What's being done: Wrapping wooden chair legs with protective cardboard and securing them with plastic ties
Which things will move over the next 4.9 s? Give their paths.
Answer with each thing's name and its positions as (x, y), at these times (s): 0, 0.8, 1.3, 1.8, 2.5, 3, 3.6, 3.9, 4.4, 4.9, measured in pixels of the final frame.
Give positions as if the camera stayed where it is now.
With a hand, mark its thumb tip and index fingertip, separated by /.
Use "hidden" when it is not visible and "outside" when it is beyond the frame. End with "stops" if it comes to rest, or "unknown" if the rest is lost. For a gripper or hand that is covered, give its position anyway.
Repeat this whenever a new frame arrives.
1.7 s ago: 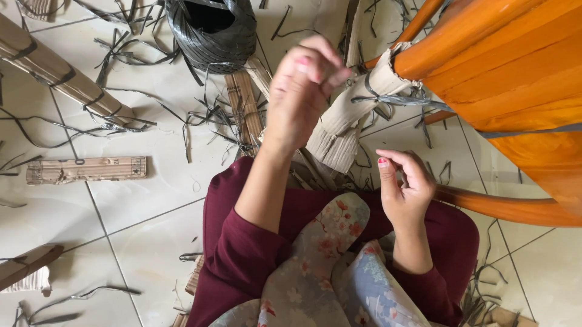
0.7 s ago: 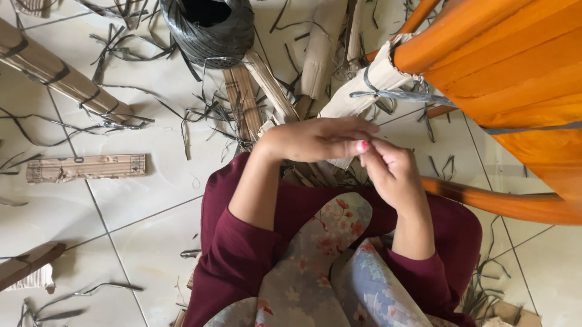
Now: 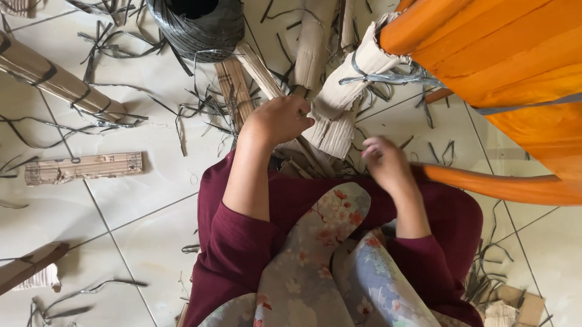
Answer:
gray plastic tie strip: hidden hidden (397, 108) (307, 63) (352, 107) (363, 118) (358, 118) (351, 110) (343, 107) (342, 115)
left hand: (310, 123)/(307, 113) (307, 128)/(303, 118) (311, 114)/(309, 104) (326, 57)/(354, 52) (346, 126)/(343, 122) (350, 119)/(354, 117) (344, 119)/(354, 120) (345, 113)/(345, 105) (340, 100)/(339, 93) (340, 118)/(342, 118)
right hand: (368, 154)/(365, 143) (350, 141)/(355, 139) (396, 122)/(391, 127) (374, 84)/(370, 73) (362, 107)/(356, 115) (340, 137)/(339, 137) (359, 116)/(353, 117) (349, 116)/(351, 112) (350, 115)/(337, 116) (343, 126)/(332, 128)

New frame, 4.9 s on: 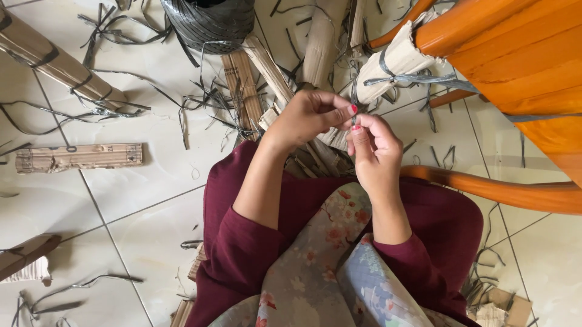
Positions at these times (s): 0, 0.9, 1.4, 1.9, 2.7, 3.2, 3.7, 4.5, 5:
gray plastic tie strip: (354, 111) (349, 101) (357, 94) (369, 105) (368, 103) (366, 101) (368, 106) (368, 114) (359, 111)
left hand: (351, 114)/(352, 113) (334, 48)/(341, 71) (354, 62)/(350, 66) (356, 104)/(354, 105) (356, 100)/(359, 103) (359, 97)/(359, 101) (349, 116)/(352, 117) (365, 118)/(367, 108) (359, 111)/(357, 108)
right hand: (355, 122)/(344, 123) (352, 125)/(355, 127) (379, 98)/(380, 103) (381, 100)/(382, 108) (384, 111)/(389, 117) (374, 114)/(367, 126) (380, 124)/(378, 137) (368, 121)/(366, 134) (359, 114)/(359, 112)

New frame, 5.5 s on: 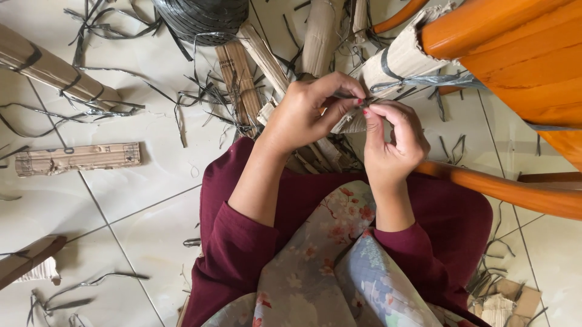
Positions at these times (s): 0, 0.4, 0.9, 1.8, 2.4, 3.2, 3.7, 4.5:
gray plastic tie strip: (366, 102) (363, 99) (365, 102) (371, 101) (366, 106) (363, 100) (348, 102) (348, 102)
left hand: (358, 101)/(359, 95) (356, 96)/(354, 87) (324, 112)/(347, 49) (354, 115)/(345, 35) (348, 111)/(331, 25) (343, 75)/(336, 14) (297, 61)/(303, 25) (307, 74)/(317, 50)
right hand: (366, 104)/(372, 106) (363, 108)/(367, 105) (359, 114)/(366, 108) (371, 110)/(365, 108) (374, 105)/(366, 108) (377, 121)/(373, 126) (342, 145)/(342, 145) (303, 149)/(305, 147)

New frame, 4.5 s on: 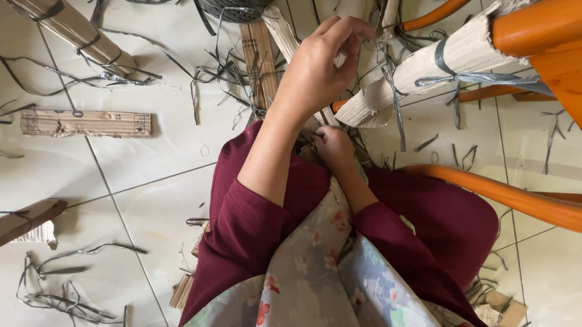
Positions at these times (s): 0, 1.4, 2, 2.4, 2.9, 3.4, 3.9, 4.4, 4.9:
gray plastic tie strip: hidden hidden (274, 123) (301, 118) (379, 100) (370, 112) (375, 129) (364, 100) (362, 91)
left hand: (352, 59)/(370, 34) (385, 238)/(377, 230) (393, 234)/(381, 227) (383, 200)/(386, 195) (366, 117)/(380, 93) (306, 85)/(316, 59) (378, 127)/(385, 117) (364, 83)/(366, 76) (350, 93)/(354, 89)
right hand: (316, 140)/(318, 138) (301, 129)/(295, 126) (281, 126)/(279, 116) (301, 104)/(303, 102) (370, 99)/(377, 98) (418, 113)/(423, 105) (400, 118)/(419, 88) (355, 141)/(350, 135) (435, 164)/(433, 162)

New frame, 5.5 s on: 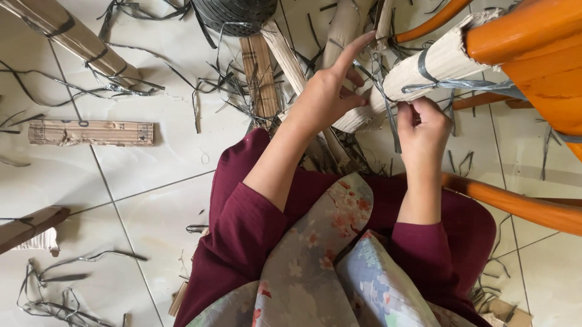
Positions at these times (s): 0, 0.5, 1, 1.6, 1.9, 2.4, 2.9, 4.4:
gray plastic tie strip: (368, 102) (368, 97) (372, 86) (374, 98) (375, 105) (377, 116) (372, 110) (371, 112)
left hand: (363, 100)/(368, 34) (362, 100)/(351, 96) (364, 89)/(354, 89) (379, 123)/(381, 120) (377, 120)/(385, 116) (371, 105)/(375, 110) (373, 97)/(371, 80) (369, 58)/(369, 83)
right hand: (407, 101)/(404, 98) (396, 104)/(391, 108) (384, 114)/(386, 116) (390, 117)/(384, 123) (374, 124)/(373, 125) (382, 120)/(386, 112) (378, 124)/(370, 112) (370, 136)/(370, 135)

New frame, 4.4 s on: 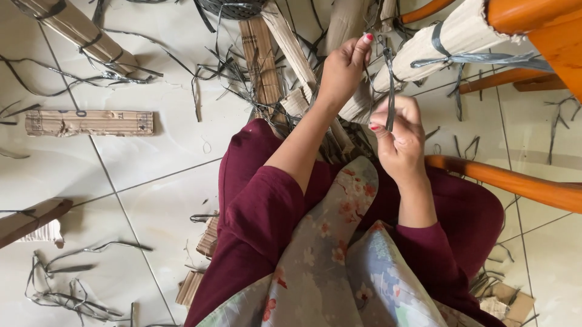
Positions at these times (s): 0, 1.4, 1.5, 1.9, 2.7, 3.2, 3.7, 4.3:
gray plastic tie strip: (370, 95) (383, 100) (384, 102) (384, 100) (381, 92) (375, 90) (377, 89) (375, 94)
left hand: (368, 39)/(367, 66) (377, 93)/(373, 90) (377, 95)/(376, 91) (381, 99)/(381, 91) (376, 85)/(375, 88) (364, 101)/(363, 65) (367, 98)/(363, 80) (366, 96)/(354, 58)
right hand: (369, 120)/(369, 118) (395, 112)/(395, 122) (395, 113)/(394, 125) (381, 115)/(379, 130) (378, 93)/(376, 97) (384, 95)/(381, 89) (377, 96)/(378, 92) (376, 99)/(378, 95)

